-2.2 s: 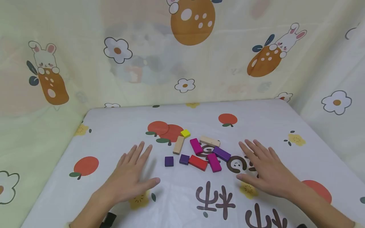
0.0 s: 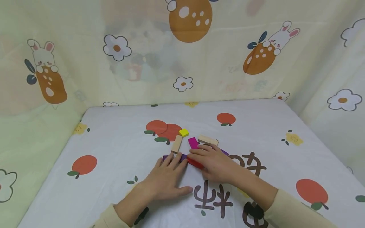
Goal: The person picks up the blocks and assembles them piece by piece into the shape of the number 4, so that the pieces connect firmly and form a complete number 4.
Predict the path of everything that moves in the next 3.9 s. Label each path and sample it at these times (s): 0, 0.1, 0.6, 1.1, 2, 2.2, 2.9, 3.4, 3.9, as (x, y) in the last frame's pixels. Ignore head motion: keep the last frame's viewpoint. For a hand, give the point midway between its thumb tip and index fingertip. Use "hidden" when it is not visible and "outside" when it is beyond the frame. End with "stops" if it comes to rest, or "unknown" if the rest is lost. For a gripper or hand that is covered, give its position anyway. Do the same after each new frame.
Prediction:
red rectangular block: (195, 163) (195, 163) (195, 164) (196, 164) (199, 173) (200, 178) (201, 188) (200, 191) (200, 192)
right hand: (201, 162) (201, 162) (200, 163) (200, 163) (201, 172) (201, 177) (200, 186) (199, 190) (199, 190)

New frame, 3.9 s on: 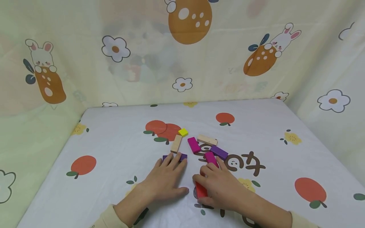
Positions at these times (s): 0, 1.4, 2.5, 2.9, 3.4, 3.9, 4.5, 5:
left hand: (194, 173) (203, 199) stops
right hand: (200, 188) (199, 185) (201, 178) (205, 170) (208, 164) (210, 162) stops

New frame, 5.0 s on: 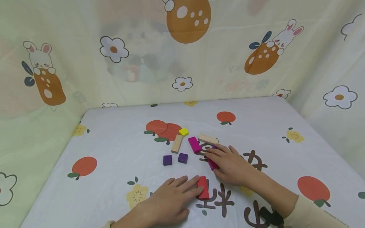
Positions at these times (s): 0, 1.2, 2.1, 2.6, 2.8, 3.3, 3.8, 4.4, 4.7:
magenta rectangular block: (212, 164) (210, 165) (205, 166) (201, 167) stops
right hand: (214, 161) (211, 163) (207, 164) (203, 166) (203, 166) (203, 166) (203, 166) (203, 170) (203, 171)

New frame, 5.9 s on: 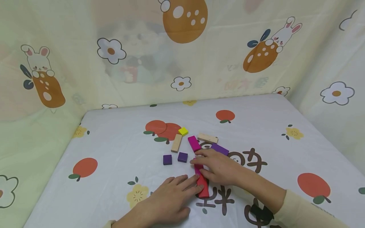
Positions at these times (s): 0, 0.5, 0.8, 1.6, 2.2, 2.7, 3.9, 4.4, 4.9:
small dark purple square block: (182, 157) (182, 157) (182, 157) (182, 157) (182, 158) (182, 158) (188, 152) (191, 151) (194, 152)
right hand: (201, 166) (195, 161) (192, 160) (186, 159) (186, 160) (187, 159) (192, 153) (195, 152) (197, 154)

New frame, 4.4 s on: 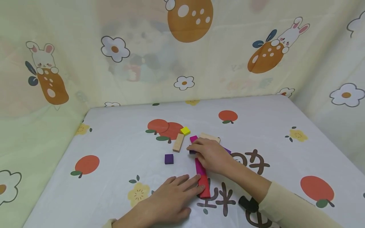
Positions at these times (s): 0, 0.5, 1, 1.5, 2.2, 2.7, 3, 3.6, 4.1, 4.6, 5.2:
long purple block: (228, 151) (228, 151) (228, 151) (228, 151) (228, 151) (228, 151) (228, 151) (228, 151) hidden hidden (215, 148)
right hand: (196, 152) (199, 154) (202, 154) (203, 154) (203, 155) (203, 156) (204, 156) (203, 156) (204, 152) (211, 145) (218, 145)

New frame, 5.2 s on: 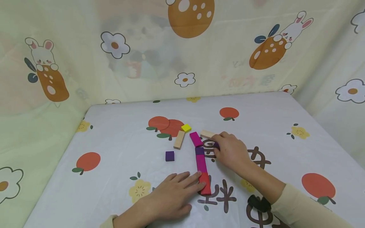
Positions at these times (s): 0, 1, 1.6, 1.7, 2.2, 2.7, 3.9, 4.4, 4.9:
long purple block: (217, 146) (217, 146) (216, 147) (214, 147) (211, 149) (209, 151) (209, 152) hidden hidden
right hand: (219, 143) (221, 144) (220, 144) (219, 145) (215, 147) (213, 149) (212, 150) (206, 155) (205, 158)

